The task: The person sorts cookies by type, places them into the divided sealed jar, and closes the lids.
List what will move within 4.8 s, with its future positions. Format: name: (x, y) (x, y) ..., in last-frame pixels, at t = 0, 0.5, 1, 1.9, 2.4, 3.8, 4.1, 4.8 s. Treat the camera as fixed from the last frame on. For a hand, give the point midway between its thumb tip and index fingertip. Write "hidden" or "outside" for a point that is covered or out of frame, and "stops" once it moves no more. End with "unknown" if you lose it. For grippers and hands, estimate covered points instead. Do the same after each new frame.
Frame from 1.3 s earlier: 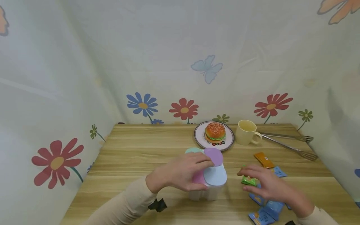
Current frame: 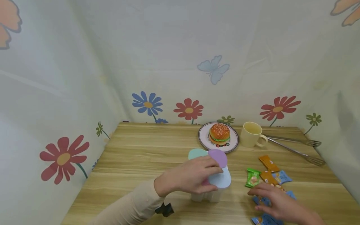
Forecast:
blue cookie packet: (258, 221) (258, 221) (258, 221) (260, 217) (262, 215) (251, 202) (249, 200) (245, 196)
right hand: (245, 199) (248, 205) (250, 207) (253, 216) (254, 216) (244, 200) (243, 198) (243, 193)

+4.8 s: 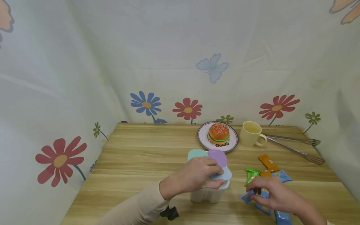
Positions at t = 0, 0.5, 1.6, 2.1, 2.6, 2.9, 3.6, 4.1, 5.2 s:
light blue jar lid: (222, 174) (221, 171) (219, 168) (219, 167) (219, 166) (218, 166) (216, 164) stops
blue cookie packet: (247, 196) (245, 192) (243, 183) (240, 178) (236, 175) (233, 175) (225, 172) (221, 172) (220, 174)
left hand: (218, 177) (216, 173) (214, 171) (212, 170) (211, 169) (211, 169) (210, 168) stops
right hand: (243, 193) (242, 189) (240, 179) (238, 176) (236, 171) (233, 171) (225, 167) (221, 168) (221, 170)

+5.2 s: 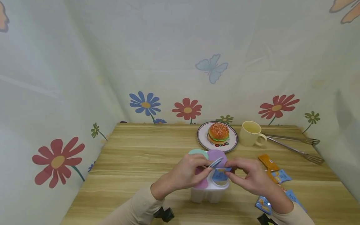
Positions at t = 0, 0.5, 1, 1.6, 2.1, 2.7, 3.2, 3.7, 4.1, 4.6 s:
right hand: (221, 170) (221, 171) (222, 173) (222, 178) (223, 179) (223, 174) (228, 171) (232, 168) (238, 169) (246, 178)

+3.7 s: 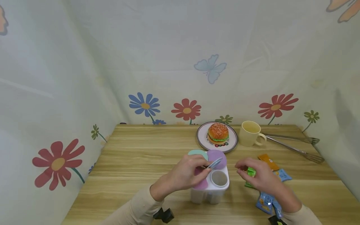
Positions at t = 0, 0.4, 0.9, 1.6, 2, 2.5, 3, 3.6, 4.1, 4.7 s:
pair of blue cookie packets: (265, 202) (265, 202) (265, 202) (265, 202) (265, 202) (265, 200) (265, 199) (263, 196) (260, 192) (256, 188)
right hand: (232, 168) (238, 169) (246, 178) (252, 186) (254, 192) (254, 193) (253, 192) (253, 190) (250, 186) (248, 180)

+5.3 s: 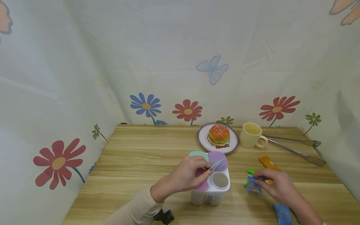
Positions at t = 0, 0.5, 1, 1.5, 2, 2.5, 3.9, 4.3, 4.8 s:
pair of blue cookie packets: (254, 184) (252, 181) (249, 176) (246, 174) (243, 175) (239, 174) (221, 173) (221, 174) (219, 178)
right hand: (248, 179) (247, 174) (244, 173) (242, 170) (241, 171) (238, 169) (220, 169) (218, 170) (216, 174)

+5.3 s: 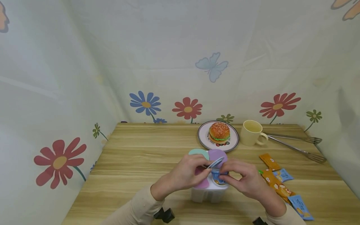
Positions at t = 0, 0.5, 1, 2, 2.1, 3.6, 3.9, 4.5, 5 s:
right hand: (217, 174) (216, 180) (216, 186) (224, 175) (225, 174) (250, 162) (253, 161) (261, 162) (265, 163)

